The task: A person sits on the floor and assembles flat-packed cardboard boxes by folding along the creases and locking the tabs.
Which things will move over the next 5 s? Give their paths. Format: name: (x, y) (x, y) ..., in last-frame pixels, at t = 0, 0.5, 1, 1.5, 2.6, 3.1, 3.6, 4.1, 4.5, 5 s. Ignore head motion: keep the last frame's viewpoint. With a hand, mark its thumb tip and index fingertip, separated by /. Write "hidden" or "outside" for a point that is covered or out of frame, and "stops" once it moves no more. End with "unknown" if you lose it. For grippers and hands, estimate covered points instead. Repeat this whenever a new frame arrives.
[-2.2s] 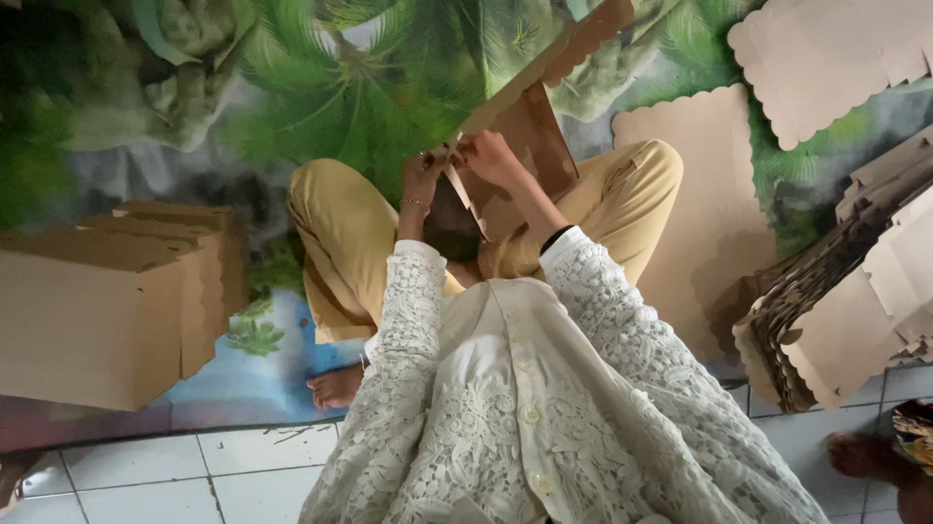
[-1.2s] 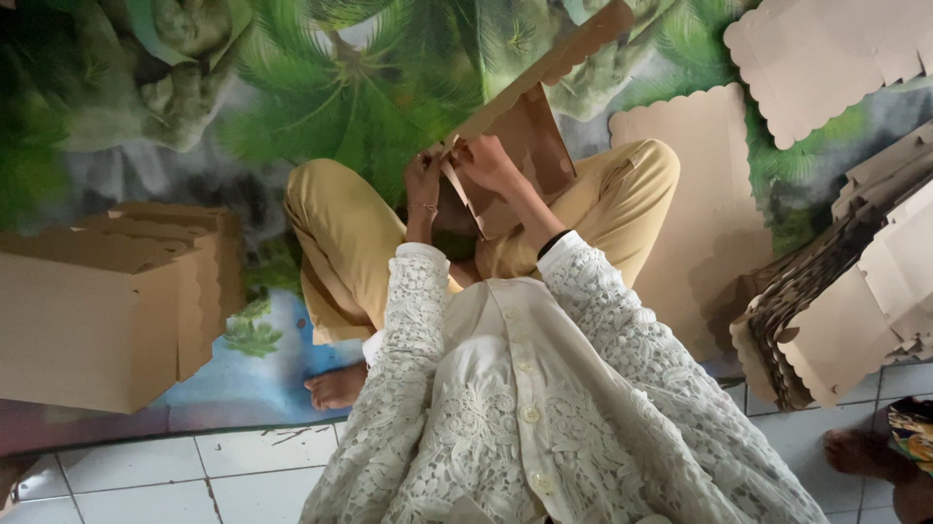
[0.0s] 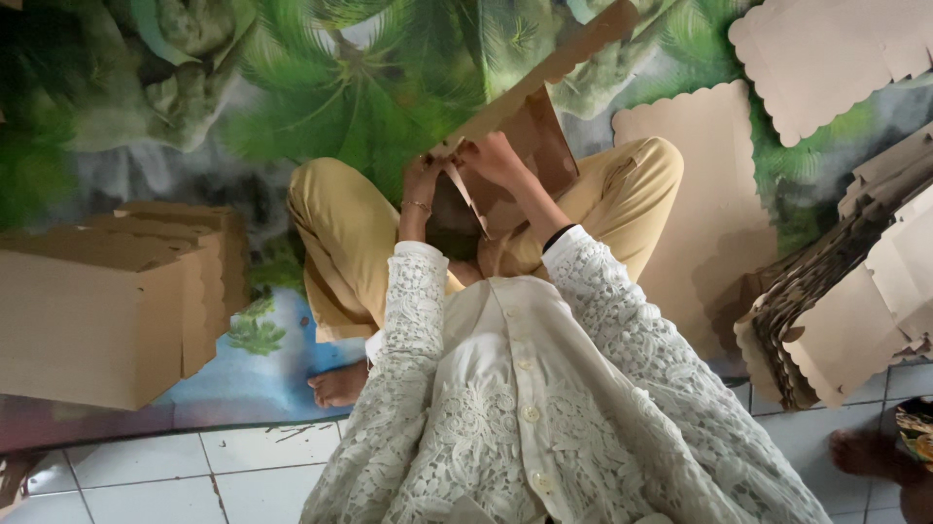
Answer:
left hand: (443, 155)/(444, 159) (448, 156)/(442, 167) (448, 158)/(445, 161) (449, 157)/(445, 159) (446, 149)/(435, 149) (448, 128)/(437, 144) (441, 139)/(439, 140) (452, 125)/(438, 133) (443, 132)/(430, 134) (447, 132)/(437, 139)
right hand: (461, 148)/(463, 149) (461, 152)/(464, 158) (463, 149)/(468, 156) (454, 152)/(454, 157) (449, 158)/(442, 157) (457, 130)/(448, 134) (464, 130)/(453, 124) (466, 133)/(456, 126) (456, 137)/(443, 135) (450, 137)/(444, 131)

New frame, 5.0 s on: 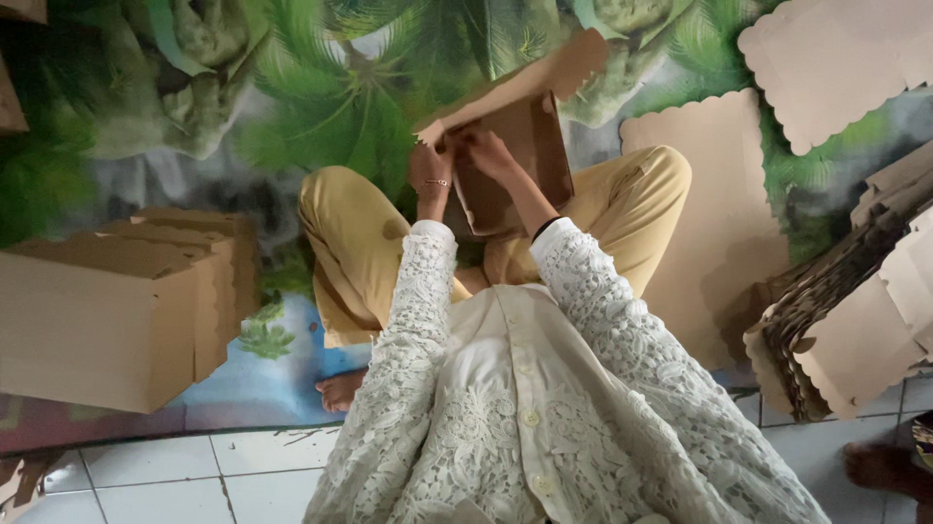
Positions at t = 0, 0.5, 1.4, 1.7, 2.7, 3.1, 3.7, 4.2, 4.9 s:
brown cardboard box with scalloped lid: (509, 137) (489, 137) (490, 167) (491, 169) (483, 126) (480, 114) (490, 85) (483, 68) (485, 60)
left hand: (452, 137)/(443, 144) (440, 139)/(434, 153) (406, 156)/(416, 115) (429, 171)/(408, 157) (457, 203)/(451, 137) (445, 190)/(456, 150) (430, 152)/(439, 118) (433, 131)/(436, 112) (443, 128)/(461, 95)
right hand: (456, 143)/(450, 137) (483, 144)/(476, 135) (570, 136)/(554, 109) (564, 152)/(572, 135) (525, 188)/(526, 125) (513, 181)/(530, 123) (529, 162)/(528, 115) (538, 127)/(535, 104) (532, 127)/(526, 81)

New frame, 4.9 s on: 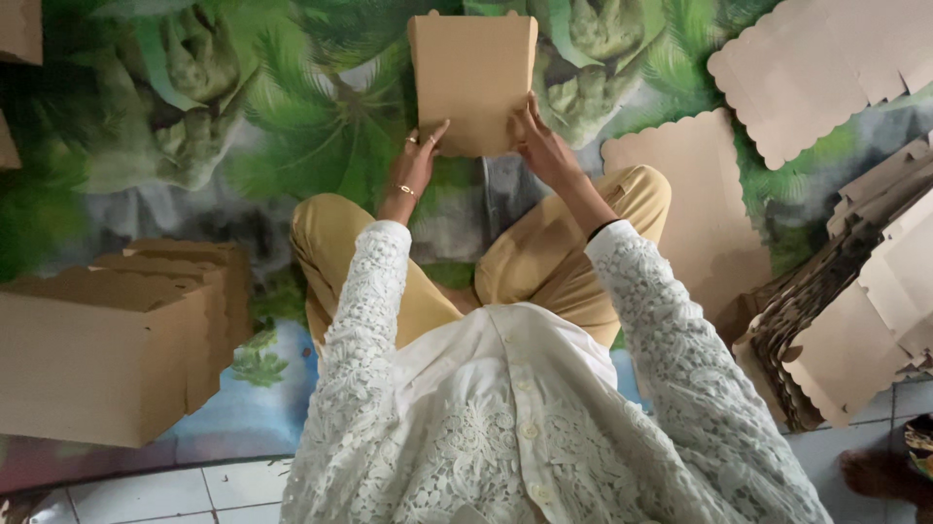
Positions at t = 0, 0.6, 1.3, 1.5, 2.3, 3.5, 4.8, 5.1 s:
brown cardboard box with scalloped lid: (472, 84) (473, 75) (467, 180) (469, 184) (480, 167) (475, 181) (463, 197) (469, 204)
left hand: (434, 150)/(450, 118) (446, 137)/(444, 100) (438, 158)/(418, 153) (453, 174)/(427, 162) (420, 170)/(419, 135) (403, 183)/(416, 150) (398, 187)/(420, 182) (410, 194)/(417, 189)
right hand: (520, 147)/(512, 103) (495, 147)/(496, 99) (503, 188)/(498, 153) (503, 179)/(507, 151) (544, 138)/(528, 120) (544, 154)/(529, 131) (529, 178)/(513, 163) (534, 200)/(512, 179)

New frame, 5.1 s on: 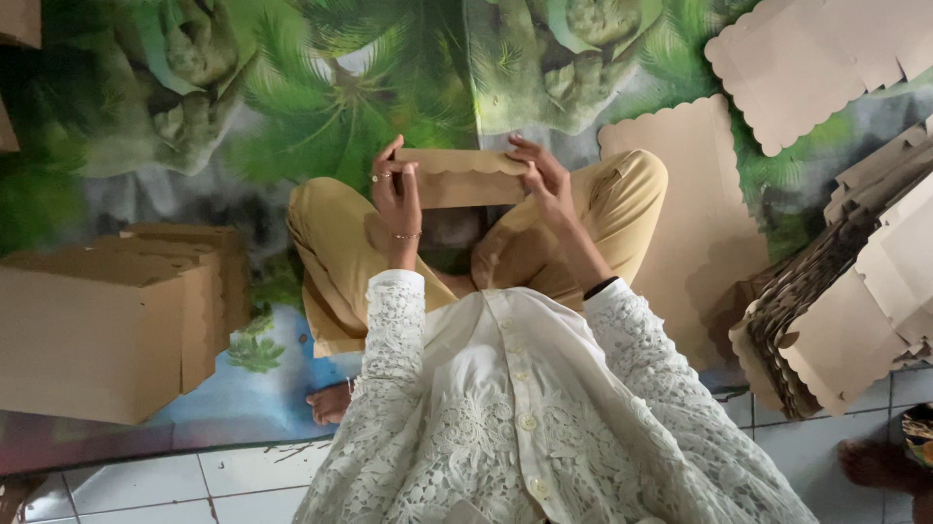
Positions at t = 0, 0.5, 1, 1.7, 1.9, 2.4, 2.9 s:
brown cardboard box with scalloped lid: (462, 178) (460, 179) (459, 189) (457, 140) (459, 134) (463, 122) (480, 114)
left hand: (404, 167)/(411, 163) (404, 172)/(394, 140) (404, 179)/(396, 159) (429, 194)/(418, 183) (434, 190)/(403, 166) (430, 184)/(403, 159) (477, 177)/(467, 151)
right hand: (527, 171)/(505, 152) (515, 165)/(513, 131) (520, 166)/(514, 141) (515, 187)/(511, 148) (510, 191)/(513, 146) (508, 180)/(516, 144) (490, 171)/(482, 151)

